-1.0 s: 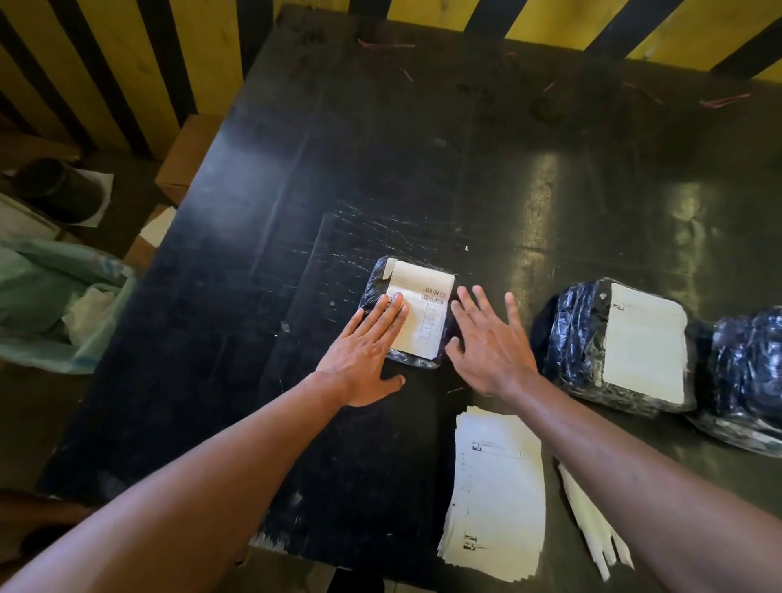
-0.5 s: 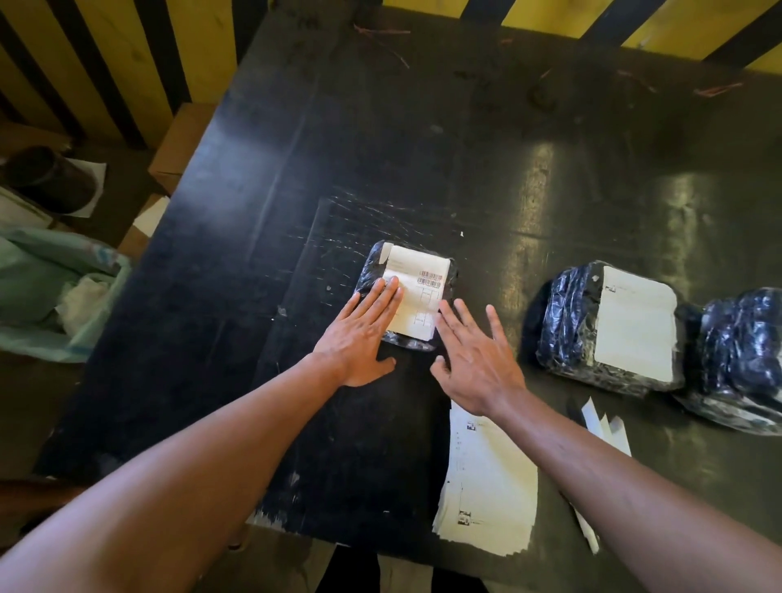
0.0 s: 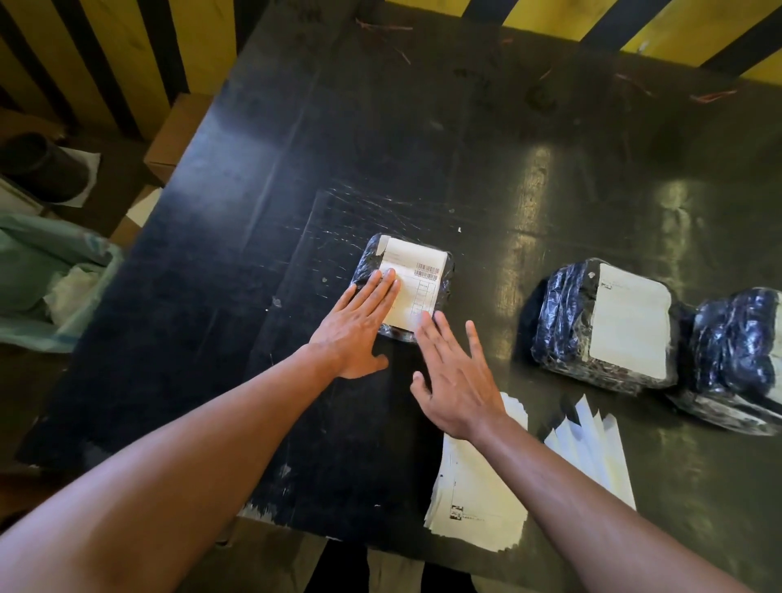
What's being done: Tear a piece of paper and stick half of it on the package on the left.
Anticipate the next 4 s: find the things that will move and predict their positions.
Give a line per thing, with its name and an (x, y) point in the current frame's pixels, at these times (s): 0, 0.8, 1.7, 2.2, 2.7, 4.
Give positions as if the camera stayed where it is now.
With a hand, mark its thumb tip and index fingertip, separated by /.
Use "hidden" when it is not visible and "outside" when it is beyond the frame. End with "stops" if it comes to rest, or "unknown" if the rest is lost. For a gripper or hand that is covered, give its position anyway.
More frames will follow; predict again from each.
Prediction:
small black plastic-wrapped package with white barcode label: (402, 287) (402, 287) (402, 287) (402, 287) (400, 289) (652, 315)
left hand: (391, 355)/(394, 279) (390, 345)/(402, 295) (422, 299)/(419, 259) (423, 279)/(425, 241) (372, 290)/(354, 281) (629, 344)/(604, 304)
right hand: (417, 367)/(421, 317) (414, 353)/(417, 297) (411, 355)/(419, 297) (409, 354)/(420, 294) (430, 312)/(458, 291) (699, 358)/(718, 326)

